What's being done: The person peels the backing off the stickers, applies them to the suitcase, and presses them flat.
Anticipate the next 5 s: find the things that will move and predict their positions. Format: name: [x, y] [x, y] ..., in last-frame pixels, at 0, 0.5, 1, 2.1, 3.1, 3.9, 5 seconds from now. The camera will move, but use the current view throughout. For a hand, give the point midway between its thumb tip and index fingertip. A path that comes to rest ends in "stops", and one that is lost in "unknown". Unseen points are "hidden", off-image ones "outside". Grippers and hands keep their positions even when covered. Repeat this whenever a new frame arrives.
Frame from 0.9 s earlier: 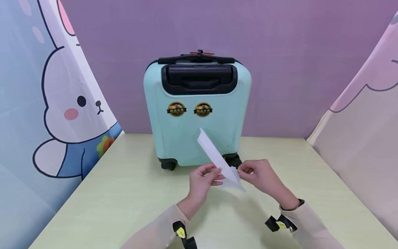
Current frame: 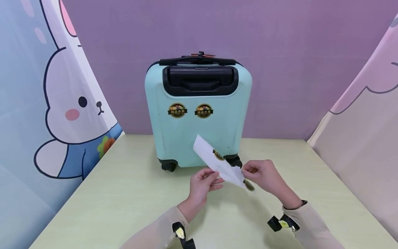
white sticker backing sheet: [219, 163] [220, 165] [218, 171] [223, 180] [228, 182] [225, 183] [225, 183]
round black and gold sticker: [238, 172] [238, 172] [240, 169] [238, 170] [238, 165] [226, 168] [226, 169]
round black and gold sticker: [218, 155] [215, 157] [211, 162] hidden hidden hidden hidden
left hand: [218, 173] [216, 175] [214, 177] [215, 186] [214, 172] [219, 168] [220, 172]
right hand: [242, 174] [242, 173] [246, 169] [245, 171] [244, 167] [234, 171] [230, 178]

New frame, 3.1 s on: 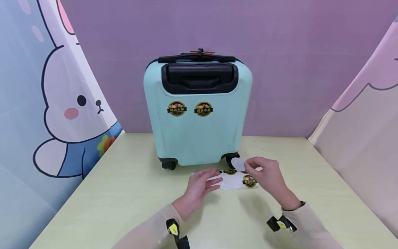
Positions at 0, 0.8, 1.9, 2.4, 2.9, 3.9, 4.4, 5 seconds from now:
round black and gold sticker: [238, 164] [226, 166] [226, 167] [227, 167] [224, 166] [225, 170] [224, 170] [223, 163]
right hand: [244, 166] [234, 170] [230, 177] [230, 177] [230, 174] [232, 168] [231, 168] [230, 162]

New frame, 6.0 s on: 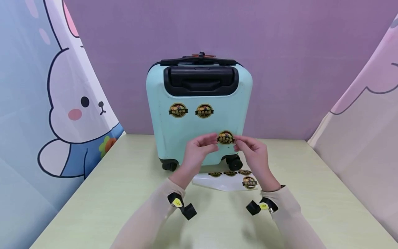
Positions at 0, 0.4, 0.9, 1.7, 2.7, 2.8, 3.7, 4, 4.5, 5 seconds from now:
round black and gold sticker: [226, 138] [227, 129] [228, 117] [228, 112] stops
left hand: [217, 141] [219, 132] [221, 121] [222, 117] [221, 117] [220, 117] [211, 122] [207, 120] [205, 121] [203, 121]
right hand: [235, 139] [237, 130] [238, 119] [236, 116] [235, 117] [235, 117] [238, 109] [234, 106] [223, 106] [226, 112]

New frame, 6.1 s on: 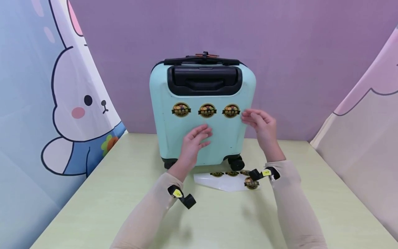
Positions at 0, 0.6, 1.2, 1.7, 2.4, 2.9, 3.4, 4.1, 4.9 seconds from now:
white sticker backing sheet: [226, 181] [226, 181] [226, 181] [226, 183] [226, 187] [227, 189] [230, 183] [239, 175] [232, 177]
round black and gold sticker: [217, 174] [217, 174] [217, 174] [218, 178] [218, 182] [218, 184] [222, 180] [227, 172] [230, 170]
left hand: [207, 129] [211, 154] [208, 166] [206, 172] [209, 182] [208, 186] [211, 183] [218, 175] [223, 173]
right hand: [247, 111] [245, 134] [239, 156] [237, 169] [233, 178] [231, 181] [226, 182] [223, 180] [226, 178]

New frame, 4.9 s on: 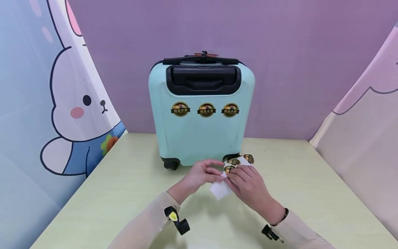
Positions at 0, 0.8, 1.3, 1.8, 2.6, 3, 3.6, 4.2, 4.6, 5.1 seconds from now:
white sticker backing sheet: [231, 176] [229, 179] [228, 179] [227, 181] [229, 184] [230, 186] [230, 188] stops
round black and gold sticker: [229, 169] [227, 170] [229, 170] [231, 171] [230, 176] [230, 178] [233, 176] [237, 175] [240, 174] [241, 174]
left hand: [222, 172] [221, 174] [222, 176] [221, 176] [220, 176] [219, 176] [217, 177] [216, 179] [215, 180] [213, 181]
right hand: [225, 177] [226, 178] [230, 178] [231, 181] [233, 178] [235, 176] [238, 173] [243, 172] [246, 170] [247, 169]

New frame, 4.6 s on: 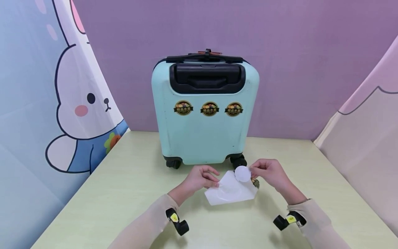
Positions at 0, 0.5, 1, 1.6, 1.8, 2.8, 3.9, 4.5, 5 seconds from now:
round black and gold sticker: [243, 174] [243, 174] [242, 175] [240, 175] [240, 175] [235, 171] [227, 171] stops
left hand: [218, 180] [216, 181] [214, 184] [214, 186] [213, 186] [217, 171] [227, 180] [225, 179] [222, 177]
right hand: [249, 170] [250, 169] [249, 171] [247, 172] [246, 171] [243, 170] [234, 171] stops

